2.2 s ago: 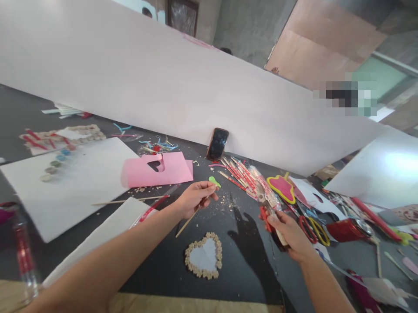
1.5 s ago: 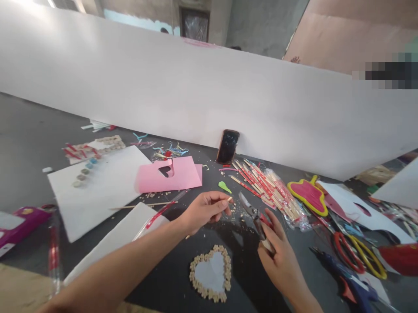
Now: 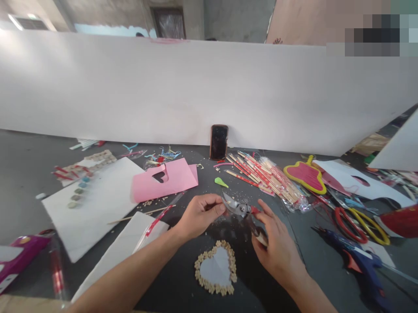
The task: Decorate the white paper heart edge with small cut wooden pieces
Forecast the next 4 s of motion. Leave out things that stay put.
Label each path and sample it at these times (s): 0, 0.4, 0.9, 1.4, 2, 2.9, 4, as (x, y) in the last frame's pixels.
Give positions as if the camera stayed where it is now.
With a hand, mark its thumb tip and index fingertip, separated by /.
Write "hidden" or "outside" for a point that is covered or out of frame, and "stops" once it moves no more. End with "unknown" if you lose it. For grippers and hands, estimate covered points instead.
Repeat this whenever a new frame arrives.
pruning shears with red and cream handles: (248, 214) (247, 219) (248, 216) (248, 220) (246, 224) (246, 223) (246, 221)
left hand: (227, 204)/(227, 215) (229, 209)/(229, 222) (228, 209)/(230, 215) (227, 210)/(230, 223) (230, 210)/(232, 217) (230, 212)/(231, 225) (230, 212)/(231, 224)
right hand: (257, 232)/(252, 215) (251, 231)/(252, 214) (256, 231)/(254, 207) (255, 234)/(250, 209) (248, 233)/(244, 216) (256, 241)/(249, 216) (254, 236)/(250, 206)

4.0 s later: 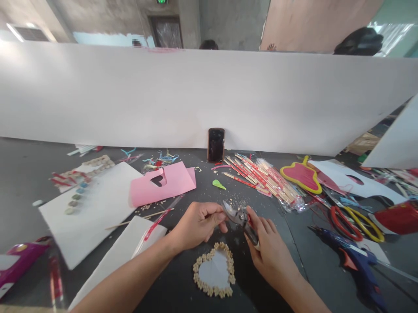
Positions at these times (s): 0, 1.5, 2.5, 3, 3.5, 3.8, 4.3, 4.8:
pruning shears with red and cream handles: (243, 222) (244, 221) (243, 221) (242, 222) (251, 220) (276, 209) (275, 224) (274, 221)
thin wooden stick: (209, 219) (210, 220) (209, 219) (208, 218) (207, 216) (201, 214) (187, 214) (186, 212)
left hand: (226, 213)/(228, 225) (227, 213)/(226, 228) (224, 211)/(227, 222) (224, 211)/(225, 223) (224, 206)/(224, 214) (219, 196)/(220, 200) (200, 180)/(204, 185) (197, 179)/(202, 184)
right hand: (252, 236)/(247, 207) (253, 238)/(246, 209) (251, 237)/(245, 209) (252, 240)/(244, 212) (252, 228)/(249, 210) (270, 212)/(280, 199) (241, 182)/(238, 180) (227, 189)/(229, 184)

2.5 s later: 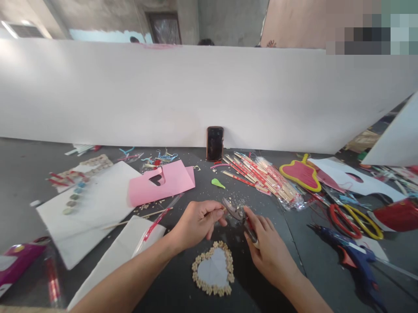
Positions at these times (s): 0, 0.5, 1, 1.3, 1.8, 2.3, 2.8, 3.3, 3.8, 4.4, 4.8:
pruning shears with red and cream handles: (242, 220) (241, 221) (250, 219) (275, 207) (274, 223) (273, 219) (272, 216) (271, 213) (276, 210) (292, 214) (286, 227)
thin wooden stick: (208, 218) (206, 217) (205, 215) (199, 213) (185, 214) (185, 211) (186, 214) (189, 214) (191, 215) stops
left hand: (222, 210)/(225, 221) (222, 210)/(224, 222) (223, 205)/(223, 213) (217, 195)/(218, 199) (198, 179)/(203, 184) (195, 178)/(200, 183) (199, 181)/(203, 187) (201, 181)/(204, 187) (206, 185)/(209, 190) stops
right hand: (250, 235)/(244, 208) (251, 239)/(243, 211) (251, 227)/(248, 209) (269, 211)/(279, 197) (240, 181)/(237, 178) (226, 188)/(228, 182) (243, 204)/(239, 205) (273, 225)/(279, 225) (281, 217)/(284, 222) (287, 228)/(285, 213) (279, 251)/(277, 235)

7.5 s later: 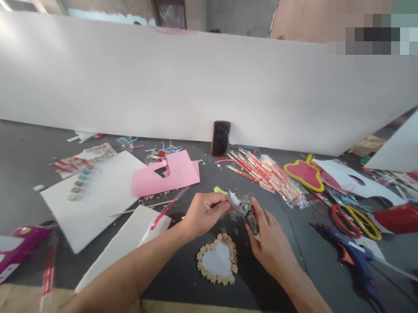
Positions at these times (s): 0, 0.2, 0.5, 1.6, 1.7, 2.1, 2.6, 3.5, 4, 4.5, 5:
right hand: (252, 227)/(252, 199) (252, 228)/(250, 201) (251, 230)/(248, 206) (250, 232)/(247, 205) (250, 232)/(246, 205) (252, 227)/(250, 200) stops

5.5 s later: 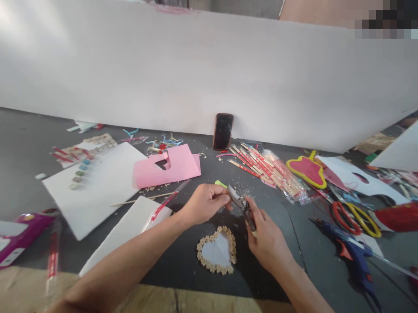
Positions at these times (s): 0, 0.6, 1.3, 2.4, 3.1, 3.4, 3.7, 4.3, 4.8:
pruning shears with red and cream handles: (244, 208) (247, 214) (266, 199) (235, 212) stops
thin wooden stick: (212, 198) (213, 199) (203, 185) (198, 183) (198, 183) (198, 182) (199, 184) stops
left hand: (228, 196)/(232, 207) (231, 196)/(233, 209) (219, 176)/(222, 179) (214, 174)/(219, 174) (215, 176)/(221, 173) (216, 177)/(221, 173) (217, 178)/(222, 175) (218, 179)/(222, 177) (219, 180)/(222, 178)
right hand: (252, 225)/(247, 198) (247, 225)/(242, 202) (267, 204)/(277, 193) (207, 215)/(218, 219) (228, 196)/(232, 199) (243, 191)/(247, 193) (243, 191)/(247, 192) (245, 192)/(248, 194) (245, 205)/(242, 203)

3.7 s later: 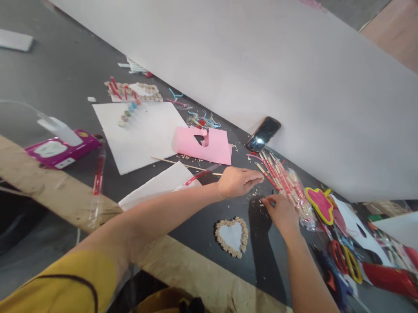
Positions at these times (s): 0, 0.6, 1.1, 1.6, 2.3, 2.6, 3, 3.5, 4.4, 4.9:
pruning shears with red and cream handles: (291, 219) (291, 219) (291, 219) (291, 219) (291, 219) (291, 219) (291, 219) (291, 219) (298, 221) (396, 241)
thin wooden stick: (237, 177) (237, 177) (236, 178) (236, 178) (229, 189) (229, 188) (229, 189) (230, 187) (247, 183) (248, 185)
left hand: (260, 180)/(261, 178) (261, 181)/(261, 180) (261, 182)/(260, 181) (259, 182)/(259, 182) (242, 208)/(241, 207) (242, 207)/(241, 206) (242, 204)/(240, 205) (250, 200)/(243, 202) (268, 183)/(265, 186) (269, 187)/(267, 189)
right hand: (265, 199)/(266, 201) (267, 201)/(267, 204) (270, 213)/(264, 209) (253, 239)/(245, 223) (259, 244)/(247, 226) (269, 246)/(260, 228) (278, 257)/(274, 243) (290, 263)/(287, 250) (284, 229)/(287, 233) (320, 233)/(322, 239)

